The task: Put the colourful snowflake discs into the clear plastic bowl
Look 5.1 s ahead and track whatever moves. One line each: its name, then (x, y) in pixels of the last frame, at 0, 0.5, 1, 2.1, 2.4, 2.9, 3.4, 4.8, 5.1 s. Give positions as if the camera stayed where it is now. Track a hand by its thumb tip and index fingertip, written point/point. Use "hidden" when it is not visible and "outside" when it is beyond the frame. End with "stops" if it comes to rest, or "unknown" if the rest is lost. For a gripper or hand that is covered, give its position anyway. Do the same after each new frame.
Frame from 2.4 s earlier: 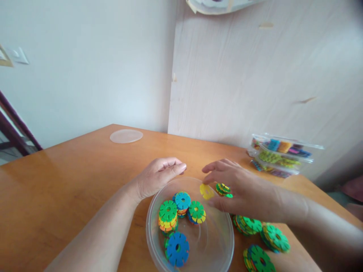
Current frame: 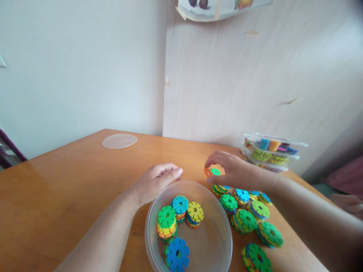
orange snowflake disc: (208, 172) (195, 210) (195, 210) hidden hidden hidden hidden hidden hidden
green snowflake disc: (216, 172) (215, 171) (215, 171) (194, 210) (194, 210) (194, 210) (194, 210) hidden hidden
orange snowflake disc: hidden hidden hidden (214, 174) (214, 174) (212, 171) hidden (195, 209) hidden
dark blue snowflake disc: (224, 182) (224, 182) (224, 182) (224, 182) (224, 182) (224, 182) hidden (206, 192) (194, 204)
right hand: (210, 180)/(207, 171) (209, 188)/(203, 179) (216, 174)/(215, 170) (211, 185)/(203, 177) (216, 169)/(217, 167) (215, 169)/(217, 168) (200, 200)/(204, 204) (211, 200)/(203, 188) (208, 189)/(203, 180)

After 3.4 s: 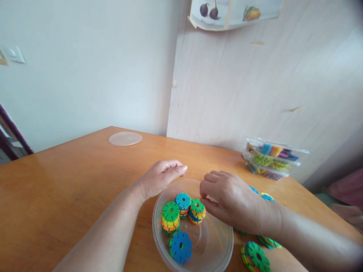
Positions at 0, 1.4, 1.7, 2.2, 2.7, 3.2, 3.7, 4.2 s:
dark blue snowflake disc: hidden (208, 191) (197, 201) stops
light blue snowflake disc: (218, 180) (218, 180) (218, 180) (218, 180) (216, 179) (215, 178) (210, 192) (192, 229)
right hand: (203, 197)/(206, 202) (214, 198)/(206, 186) (211, 187)/(206, 179) (218, 182)/(227, 180) (216, 183)/(221, 179) (215, 183)/(218, 176) (213, 189)/(210, 188) (200, 219)/(192, 225)

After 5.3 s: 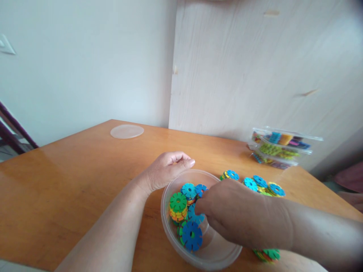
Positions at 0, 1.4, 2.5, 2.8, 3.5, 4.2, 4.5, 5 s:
green snowflake disc: (271, 253) (271, 253) (205, 207) (200, 213) (200, 213) hidden hidden hidden
blue snowflake disc: hidden hidden hidden (271, 247) (267, 231) (197, 212) stops
left hand: (195, 161)/(192, 168) (197, 159)/(195, 166) (195, 156)/(199, 167) stops
right hand: (216, 216)/(213, 222) (283, 248)/(268, 229) (211, 215)/(207, 205) (239, 204)/(232, 198) (272, 241)/(261, 226) (215, 210)/(212, 213) (216, 216)/(214, 224) (215, 212)/(219, 222)

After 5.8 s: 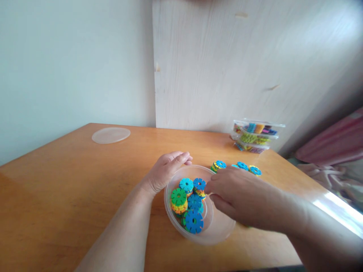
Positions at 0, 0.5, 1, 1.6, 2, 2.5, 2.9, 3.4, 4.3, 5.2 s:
orange snowflake disc: hidden (249, 211) (251, 206) (210, 201) (210, 206) (210, 206) (210, 206) hidden hidden hidden
green snowflake disc: hidden hidden (251, 215) (251, 215) (251, 215) (249, 213) (223, 197) (210, 206) (210, 206) hidden
yellow snowflake disc: hidden hidden hidden hidden hidden hidden hidden (251, 214) (216, 197) (208, 206)
right hand: (216, 195)/(219, 202) (254, 214)/(246, 203) (254, 212)/(244, 203) (215, 207)/(220, 200) (242, 186)/(249, 194) (255, 218)/(244, 209) (227, 202)/(220, 193) (250, 197)/(252, 200) (219, 207)/(217, 190) (273, 213)/(270, 210)

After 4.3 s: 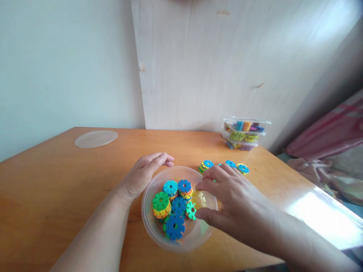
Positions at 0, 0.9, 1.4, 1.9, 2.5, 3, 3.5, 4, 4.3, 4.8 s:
yellow snowflake disc: (199, 199) (193, 209) (193, 209) (193, 209) hidden hidden hidden hidden hidden hidden
green snowflake disc: hidden (256, 207) (261, 210) (208, 200) (191, 213) stops
right hand: (199, 211)/(199, 193) (259, 211)/(257, 208) (265, 212)/(263, 210) (213, 204)/(203, 195) (199, 208)/(208, 215) (196, 213)/(203, 220) (196, 210)/(204, 216) (190, 207)/(192, 212) (190, 208)/(194, 213) (200, 213)/(202, 222)

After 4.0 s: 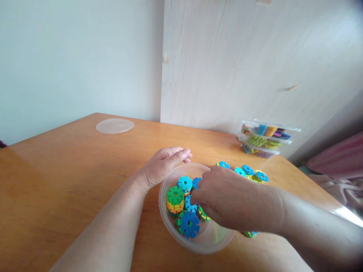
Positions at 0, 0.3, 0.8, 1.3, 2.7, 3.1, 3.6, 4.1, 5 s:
yellow snowflake disc: hidden hidden hidden hidden (249, 224) (244, 218) (238, 215) (238, 216) (207, 207)
right hand: (204, 206)/(205, 211) (205, 207)/(208, 212) (215, 213)/(216, 223) (261, 218)/(258, 218) (252, 209)/(254, 213) (253, 232)/(243, 218) (245, 222)/(241, 217) (245, 224)/(238, 213) (229, 206)/(225, 195)

